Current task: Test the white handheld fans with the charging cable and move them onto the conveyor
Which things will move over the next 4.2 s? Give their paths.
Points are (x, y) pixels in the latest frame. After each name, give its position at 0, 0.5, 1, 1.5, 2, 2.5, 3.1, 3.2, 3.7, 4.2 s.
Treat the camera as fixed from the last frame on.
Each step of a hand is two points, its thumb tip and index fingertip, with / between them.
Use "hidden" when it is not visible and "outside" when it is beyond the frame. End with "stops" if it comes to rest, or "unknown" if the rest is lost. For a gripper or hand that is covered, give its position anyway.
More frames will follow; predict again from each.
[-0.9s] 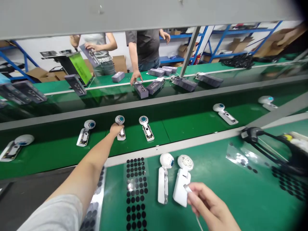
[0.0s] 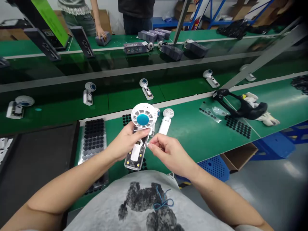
white handheld fan with blue hub: (140, 135) (135, 140) (132, 141) (132, 142) (142, 147) (144, 158) (144, 160) (144, 160) (141, 160) (141, 161)
white charging cable: (149, 145) (150, 152) (147, 158) (147, 157) (160, 147) (161, 157) (158, 160) (158, 161) (157, 161) (157, 163)
round black sticker: hidden hidden hidden hidden (148, 155) (145, 165) (144, 167) (145, 168) (143, 169) (142, 171)
left hand: (150, 129)/(149, 123) (140, 131)/(139, 128) (138, 136)/(137, 136) (137, 136)/(135, 135) (138, 137)/(144, 136) (139, 141)/(146, 143) (138, 144)/(147, 141) (138, 144)/(147, 142) (136, 143)/(144, 145) (136, 144)/(146, 141)
right hand: (149, 145)/(150, 149) (154, 151)/(156, 157) (145, 159)/(143, 159) (145, 159)/(144, 159) (150, 151)/(151, 154) (148, 162)/(147, 163) (147, 164)/(146, 165) (147, 164)/(146, 166) (146, 165)/(143, 169) (145, 166)/(144, 172)

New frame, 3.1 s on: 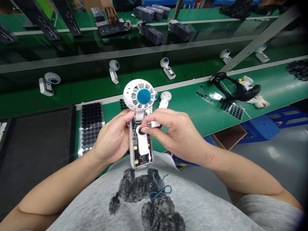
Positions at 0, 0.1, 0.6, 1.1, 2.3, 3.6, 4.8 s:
white handheld fan with blue hub: (141, 123) (141, 123) (138, 122) (138, 122) (137, 120) (169, 64) (169, 64)
white handheld fan with blue hub: (114, 71) (114, 71) (114, 71) (114, 71) (114, 71) (146, 64) (138, 119)
white charging cable: (154, 124) (155, 125) (153, 122) (153, 124) (159, 117) hidden (148, 124)
left hand: (135, 112)/(143, 109) (135, 112)/(143, 109) (133, 111)/(141, 110) (133, 110)/(142, 107) (131, 106)/(139, 106) (149, 60)/(149, 62) (146, 112)/(145, 105)
right hand: (144, 128)/(143, 129) (144, 128)/(143, 130) (143, 126)/(140, 129) (142, 127)/(141, 132) (144, 126)/(138, 117) unknown

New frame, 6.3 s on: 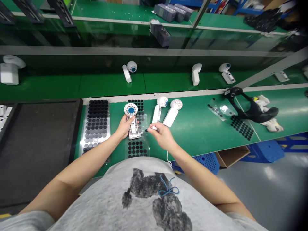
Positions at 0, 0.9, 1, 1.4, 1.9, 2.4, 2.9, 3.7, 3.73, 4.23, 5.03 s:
white handheld fan with blue hub: (132, 121) (166, 137) (166, 138) (163, 140) (162, 143) (161, 141) (162, 141) (161, 140) (161, 141) (161, 134) (154, 88)
white charging cable: (154, 128) (187, 143) (186, 143) (179, 145) (176, 142) (178, 140) (176, 140) (182, 138) (184, 135) (198, 130) (208, 126)
round black sticker: (147, 130) (167, 151) (166, 152) (161, 153) (160, 154) (161, 153) (161, 152) (160, 150) (160, 151) (153, 117) (149, 94)
left hand: (135, 116)/(133, 115) (153, 123)/(168, 120) (151, 123)/(166, 123) (149, 126)/(162, 125) (150, 126)/(165, 125) (148, 123)/(165, 119) (150, 125)/(166, 119) (150, 124)/(163, 119) (149, 124)/(162, 119) (149, 118)/(162, 115) (153, 82)/(153, 83)
right hand: (148, 129)/(148, 131) (169, 146)/(170, 151) (169, 147)/(170, 152) (164, 147)/(166, 155) (165, 146)/(168, 155) (164, 143)/(170, 157) (165, 144)/(170, 156) (165, 144)/(174, 150) (166, 144)/(174, 148) (181, 166)/(158, 144) (200, 120)/(195, 118)

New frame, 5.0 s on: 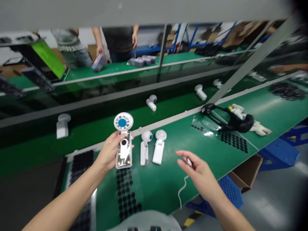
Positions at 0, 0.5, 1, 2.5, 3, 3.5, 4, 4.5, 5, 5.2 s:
white handheld fan with blue hub: (124, 141) (183, 92) stops
white handheld fan with blue hub: (152, 103) (152, 103) (158, 105) (131, 189) (116, 165) (125, 167) (124, 169) (127, 194) (125, 200) (124, 200)
white charging cable: (188, 163) (197, 157) (205, 152) (139, 205) (152, 187) (139, 185) (149, 179) (147, 217) outside outside
round black sticker: hidden hidden hidden hidden hidden hidden (139, 185) outside outside outside
left hand: (126, 132)/(128, 130) (141, 97)/(135, 93) (162, 106)/(162, 105) (136, 188)/(136, 174) (118, 164)/(117, 160) (127, 165)/(125, 164) (125, 165)/(124, 164) (122, 196)/(129, 186) (111, 206)/(119, 206) (107, 208)/(114, 210)

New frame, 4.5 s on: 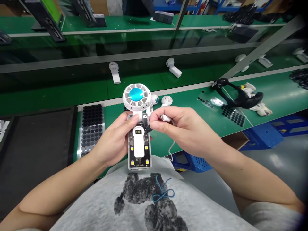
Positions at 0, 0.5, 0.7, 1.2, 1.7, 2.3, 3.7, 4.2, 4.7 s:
white handheld fan with blue hub: (138, 126) (138, 128) (136, 127) (133, 126) (131, 126) (130, 127) (138, 70) stops
white handheld fan with blue hub: (115, 73) (115, 73) (115, 73) (115, 73) (115, 73) (115, 73) (115, 73) (168, 36) (136, 109)
white charging cable: (166, 118) (161, 123) (158, 125) (152, 126) (149, 126) (151, 128) (181, 114) (183, 109) (149, 112)
round black sticker: (149, 128) (144, 136) (140, 137) (136, 136) (135, 135) (133, 136) hidden hidden hidden
left hand: (139, 115)/(144, 114) (133, 113)/(139, 115) (130, 114)/(136, 116) (128, 113)/(134, 114) (126, 113)/(131, 115) (124, 113)/(131, 114) (135, 62)/(128, 60) (149, 67)/(154, 67) (132, 90)/(148, 103)
right hand: (150, 123)/(151, 129) (144, 128)/(145, 137) (141, 129)/(142, 138) (136, 131)/(138, 137) (136, 129)/(137, 137) (136, 132)/(139, 138) (181, 113)/(176, 116) (183, 107)/(178, 113) (150, 111)/(150, 114)

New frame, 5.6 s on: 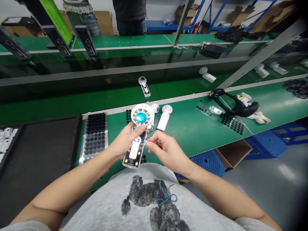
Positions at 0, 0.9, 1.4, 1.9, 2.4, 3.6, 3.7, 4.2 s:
white handheld fan with blue hub: (139, 135) (128, 131) (128, 131) (134, 127) (142, 131) (143, 133) (144, 133) (141, 132)
white charging cable: (147, 142) (143, 139) (143, 139) (160, 124) (161, 130) (157, 134) (157, 134) (162, 132)
round black sticker: hidden hidden hidden (150, 130) (146, 141) (145, 144) (145, 144) (143, 143)
left hand: (146, 125)/(147, 123) (132, 126)/(131, 126) (132, 125)/(130, 126) (130, 117)/(138, 121) (135, 117)/(148, 116) (134, 121)/(148, 118) stops
right hand: (148, 143)/(150, 146) (140, 140)/(140, 140) (139, 141)/(139, 141) (151, 125)/(153, 130) (148, 134)/(152, 142) (145, 139)/(149, 143) (145, 138)/(148, 143) (142, 139)/(153, 139)

